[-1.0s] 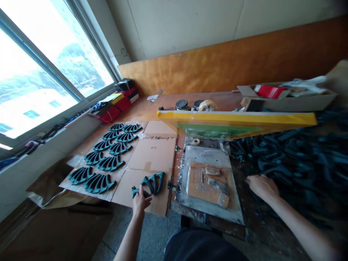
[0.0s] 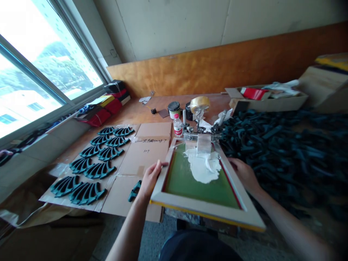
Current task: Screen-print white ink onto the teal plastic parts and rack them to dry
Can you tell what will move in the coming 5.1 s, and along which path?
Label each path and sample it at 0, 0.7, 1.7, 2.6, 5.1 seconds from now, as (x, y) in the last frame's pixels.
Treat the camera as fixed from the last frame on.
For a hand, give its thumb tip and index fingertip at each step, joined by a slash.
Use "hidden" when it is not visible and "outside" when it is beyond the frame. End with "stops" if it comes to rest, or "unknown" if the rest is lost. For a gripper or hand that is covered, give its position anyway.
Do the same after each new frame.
screen-printing frame with green mesh and yellow edge: (199, 178) (197, 179) (208, 130) stops
small ink-covered squeegee: (204, 144) (204, 176) hidden hidden (202, 122)
bunch of teal plastic handles: (139, 186) (139, 186) (139, 186) (143, 191) (141, 127)
teal plastic handle: hidden hidden (203, 177) (129, 205) hidden
left hand: (161, 161)/(167, 161) (171, 178)/(168, 172) (163, 138)/(170, 140) (134, 200)/(139, 207) (155, 130)/(155, 129)

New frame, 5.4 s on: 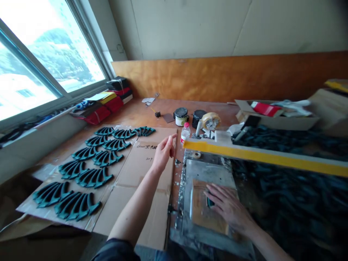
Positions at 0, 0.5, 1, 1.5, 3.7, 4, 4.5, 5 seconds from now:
screen-printing frame with green mesh and yellow edge: (256, 151) (216, 207) (208, 200) (209, 202) (218, 193) (210, 202) (209, 202) (214, 205)
small ink-covered squeegee: (223, 138) (223, 138) (224, 213) hidden (215, 156) (214, 174) (221, 202) (220, 172)
teal plastic handle: (212, 199) hidden hidden hidden hidden (166, 216) stops
left hand: (171, 138)/(178, 140) (183, 192)/(179, 182) (179, 195)/(176, 186) (182, 196)/(177, 187) (179, 180)/(183, 179) (182, 201)/(176, 186) (182, 201)/(177, 189) (183, 196)/(179, 185)
right hand: (213, 206)/(205, 194) (242, 182)/(239, 171) (229, 206)/(224, 210) unknown

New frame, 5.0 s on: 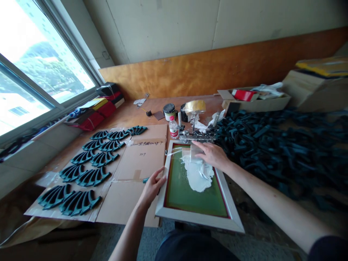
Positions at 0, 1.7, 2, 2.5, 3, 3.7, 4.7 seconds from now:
screen-printing frame with green mesh and yellow edge: (195, 180) (199, 128) (199, 128) (204, 141) (197, 176) (194, 179) (194, 180)
small ink-covered squeegee: (197, 152) hidden hidden (197, 129) (197, 129) (200, 171) (198, 150)
teal plastic handle: hidden hidden (237, 171) (199, 179) hidden hidden hidden
left hand: (166, 174)/(165, 169) (159, 157)/(158, 165) (163, 150)/(164, 157) (152, 135)/(163, 144) (162, 170)/(167, 169) (168, 181)/(167, 173) (165, 173)/(165, 168)
right hand: (198, 153)/(195, 142) (241, 173)/(231, 168) (236, 171)/(232, 170) (207, 183)/(197, 179) (223, 165)/(221, 164) (205, 166)/(203, 166) (203, 147)/(202, 136)

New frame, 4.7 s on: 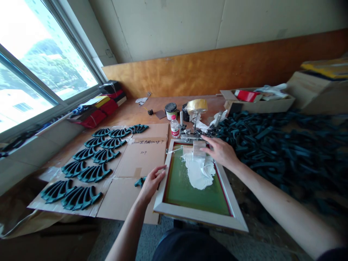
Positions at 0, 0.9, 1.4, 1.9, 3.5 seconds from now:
screen-printing frame with green mesh and yellow edge: (195, 179) (202, 126) (202, 126) (197, 172) (208, 138)
teal plastic handle: hidden hidden (201, 180) hidden (129, 196)
left hand: (165, 171)/(166, 167) (143, 183)/(145, 189) (146, 168)/(145, 178) (157, 162)/(166, 163) (154, 134)/(163, 137)
right hand: (205, 146)/(203, 135) (243, 185)/(233, 183) (206, 180)/(198, 175) unknown

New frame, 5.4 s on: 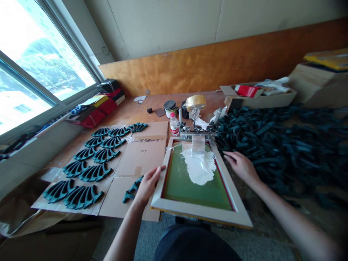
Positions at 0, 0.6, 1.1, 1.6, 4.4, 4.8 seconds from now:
screen-printing frame with green mesh and yellow edge: (195, 175) (193, 175) (194, 175) (208, 135) (198, 132) (198, 132)
small ink-covered squeegee: (198, 144) (203, 187) (200, 171) (198, 124) stops
teal plastic handle: (149, 183) (149, 183) (149, 183) hidden (141, 134) (141, 136)
teal plastic handle: (143, 186) (143, 186) (143, 186) hidden (137, 135) (138, 137)
teal plastic handle: (134, 188) (134, 188) (134, 188) hidden (132, 136) (134, 138)
teal plastic handle: (128, 196) (128, 196) (128, 196) (128, 196) (128, 137) (130, 138)
teal plastic handle: hidden hidden hidden (202, 176) (124, 138) (127, 139)
left hand: (161, 167)/(164, 165) (170, 181)/(166, 172) (169, 179)/(166, 171) (151, 133)/(162, 136) (138, 140)/(136, 137) (147, 133)/(147, 131)
right hand: (222, 155)/(219, 148) (207, 182)/(205, 186) (201, 174)/(197, 172) (213, 159)/(217, 161) unknown

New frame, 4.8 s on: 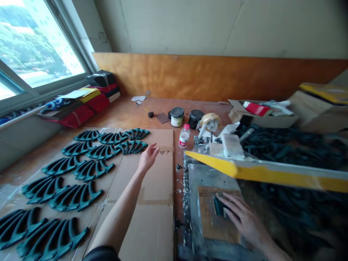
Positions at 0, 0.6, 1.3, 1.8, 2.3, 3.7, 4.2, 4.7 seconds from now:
screen-printing frame with green mesh and yellow edge: (261, 165) (224, 213) (215, 207) (216, 210) (247, 207) (259, 156) (217, 211) (215, 209)
small ink-covered squeegee: (232, 146) (232, 146) (230, 215) (238, 233) (229, 160) (229, 160) (229, 160) (249, 223)
teal plastic handle: (222, 207) hidden hidden hidden hidden outside stops
left hand: (158, 149)/(157, 144) (198, 212)/(186, 194) (187, 209)/(182, 198) (190, 210)/(184, 199) (194, 192)/(197, 189) (193, 163)/(197, 155) (194, 215)/(180, 197) (190, 211)/(182, 199)
right hand: (227, 213)/(219, 201) (256, 189)/(248, 179) (236, 216)/(233, 219) (242, 230)/(237, 232) (263, 173)/(255, 166) (232, 214)/(222, 210) (238, 186)/(237, 169) (243, 219)/(243, 225)

